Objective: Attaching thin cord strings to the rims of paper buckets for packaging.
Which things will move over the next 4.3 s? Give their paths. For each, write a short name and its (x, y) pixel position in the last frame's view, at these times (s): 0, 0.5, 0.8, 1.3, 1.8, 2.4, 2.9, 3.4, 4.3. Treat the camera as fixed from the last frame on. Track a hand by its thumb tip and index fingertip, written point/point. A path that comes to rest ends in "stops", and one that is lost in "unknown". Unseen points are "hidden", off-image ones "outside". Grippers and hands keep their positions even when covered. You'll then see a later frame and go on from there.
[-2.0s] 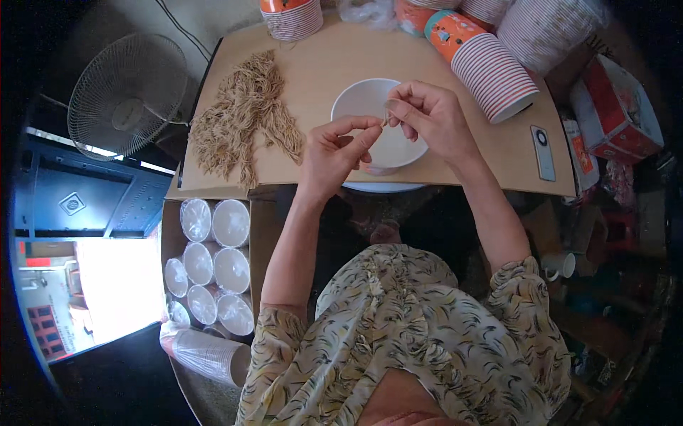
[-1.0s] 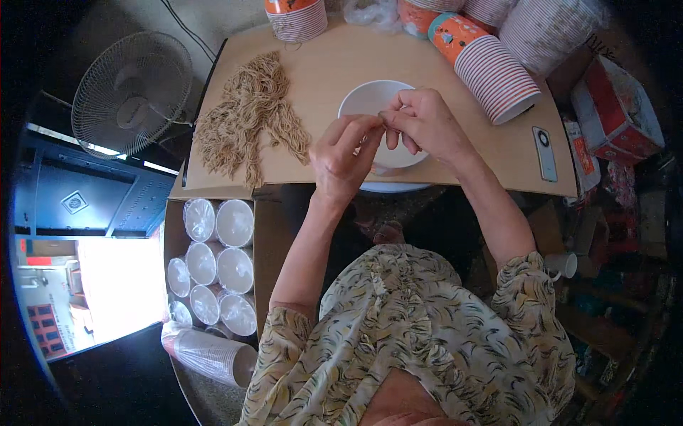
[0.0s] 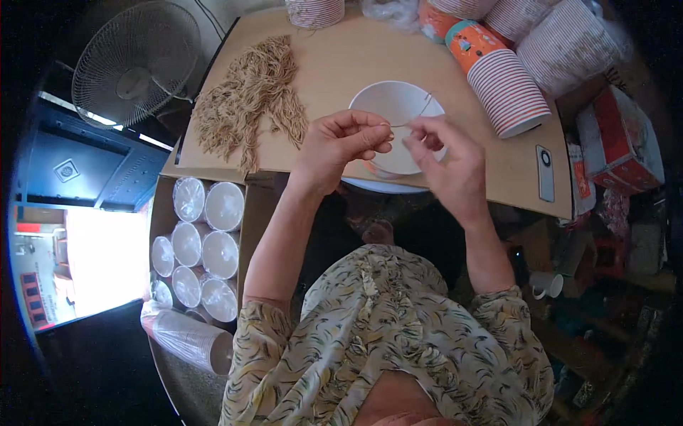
thin tan cord string: (408, 124) (402, 133) (404, 134) (410, 137) (405, 139) (404, 148) stops
left hand: (381, 129)/(383, 124) (388, 138)/(392, 132) (392, 138)/(393, 132) (400, 149)/(401, 141) (398, 145)/(399, 142) (395, 149)/(395, 142) stops
right hand: (412, 139)/(414, 121) (405, 142)/(408, 136) (408, 139)/(409, 141) (415, 139)/(408, 143) (412, 145)/(410, 139) (409, 153)/(409, 145) (408, 156)/(408, 149) (410, 152)/(408, 151) (416, 140)/(411, 140)

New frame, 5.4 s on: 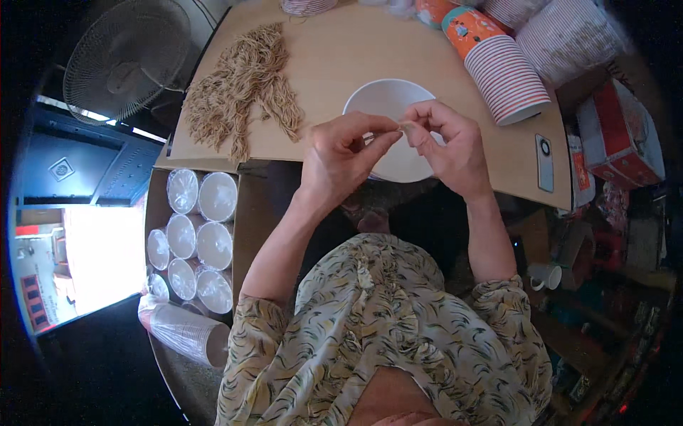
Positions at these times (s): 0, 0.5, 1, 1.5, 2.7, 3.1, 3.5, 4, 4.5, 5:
orange paper bucket with white inside: (395, 130) (398, 124) (386, 136) (359, 116) outside outside outside stops
thin tan cord string: (402, 127) (402, 123) (338, 152) (334, 140) hidden hidden hidden hidden hidden hidden
left hand: (389, 139)/(387, 130) (357, 142)/(354, 134) (339, 120)/(336, 101) (297, 109)/(309, 105) (321, 182)/(322, 181) (327, 181)/(328, 182) (330, 184)/(329, 186) (224, 172)/(281, 144) unknown
right hand: (408, 127)/(408, 124) (462, 114)/(459, 115) (391, 173)/(391, 159) (429, 85)/(390, 87) outside outside outside (410, 122)/(413, 101) (408, 128)/(403, 111) (405, 128)/(404, 111)

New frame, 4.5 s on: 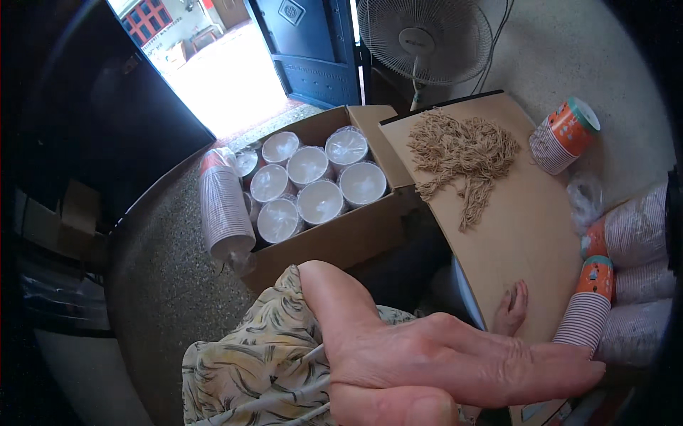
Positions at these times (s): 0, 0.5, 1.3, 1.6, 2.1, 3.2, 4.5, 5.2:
orange paper bucket with white inside: hidden hidden hidden (571, 352) (544, 378) (539, 265) stops
thin tan cord string: hidden hidden hidden hidden hidden hidden (476, 189) (480, 252)
left hand: (448, 418)/(558, 362) (578, 403)/outside (574, 338)/(585, 335) (570, 355)/(586, 353) (549, 327)/(560, 326) (475, 181)/(475, 176) (477, 187)/(473, 186) (464, 316)/(467, 312)
right hand: (510, 296)/(519, 284) (511, 295)/(522, 286) (579, 349)/(579, 340) (576, 355)/(579, 345) (538, 397)/(539, 396) (479, 303)/(482, 303) (477, 302)/(482, 301) (473, 310)/(478, 300)

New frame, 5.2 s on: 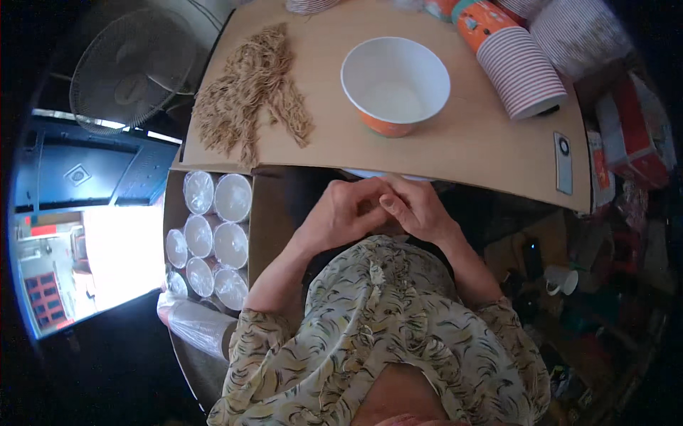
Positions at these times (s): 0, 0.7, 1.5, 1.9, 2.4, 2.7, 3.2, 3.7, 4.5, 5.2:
orange paper bucket with white inside: (395, 85) (395, 85) (395, 85) (401, 79) (394, 80) (393, 82) (400, 87) (410, 96) (374, 106) (374, 106)
thin tan cord string: (339, 142) (417, 208) (423, 218) (457, 159) (442, 133) (432, 129) (430, 126) (432, 135) (460, 135) (442, 128)
left hand: (385, 211)/(384, 204) (355, 208)/(354, 205) (429, 196)/(426, 190) (427, 123)/(422, 110) (413, 117)/(409, 109) (414, 122)/(411, 112) (421, 128)/(416, 119) (430, 140)/(425, 128) (451, 159)/(464, 117) (415, 141)/(425, 125)
right hand: (380, 201)/(379, 183) (472, 195)/(466, 191) (442, 199)/(435, 197) (460, 167)/(458, 165) (443, 137)/(443, 137) (435, 135)/(435, 135) (434, 134)/(433, 136) (431, 141)/(430, 141) (463, 137)/(455, 133) (463, 126)/(458, 120)

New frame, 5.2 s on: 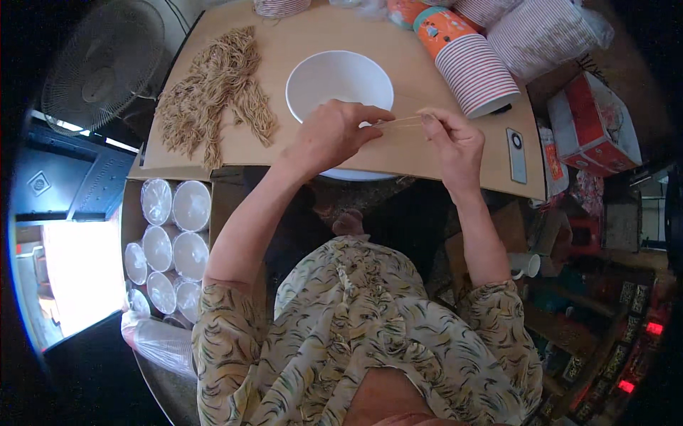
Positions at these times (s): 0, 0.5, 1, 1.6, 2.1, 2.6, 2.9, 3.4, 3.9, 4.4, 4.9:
left hand: (378, 133)/(387, 119) (407, 104)/(412, 111) (409, 114)/(405, 132) (399, 128)/(403, 132) (393, 129)/(397, 124) (393, 128)/(396, 113) (387, 127)/(392, 111) (389, 130)/(394, 112) (389, 131)/(392, 123) (381, 129)/(382, 123) (384, 130)/(387, 116)
right hand: (424, 117)/(418, 113) (413, 118)/(407, 110) (433, 115)/(420, 116) (429, 119)/(424, 120) (422, 114)/(419, 118) (410, 118)/(409, 123) (412, 114)/(407, 121) (408, 114)/(405, 121) (403, 120)/(405, 129) (401, 121)/(399, 129) (403, 121)/(405, 129)

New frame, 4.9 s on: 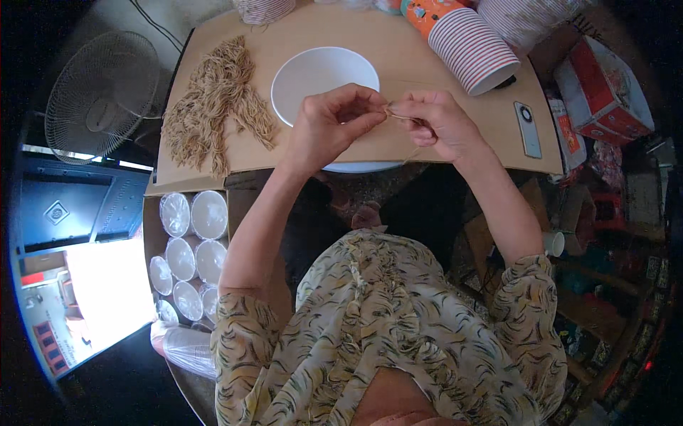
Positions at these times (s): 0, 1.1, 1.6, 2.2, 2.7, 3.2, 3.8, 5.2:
thin tan cord string: (393, 115) (391, 118) (380, 108) (379, 106) (387, 104) (395, 101) (397, 112) (393, 114)
left hand: (378, 118)/(379, 104) (375, 118)/(373, 112) (374, 109)/(372, 103) (370, 102)/(375, 96) (378, 116)/(383, 99) (385, 116)/(391, 92) (382, 118)/(388, 98) (385, 110)/(383, 114)
right hand: (396, 106)/(400, 114) (390, 111)/(394, 118) (402, 99)/(395, 96) (388, 111)/(392, 103) (405, 104)/(405, 89) (406, 117)/(403, 92) (415, 114)/(417, 109) (397, 120)/(397, 119)

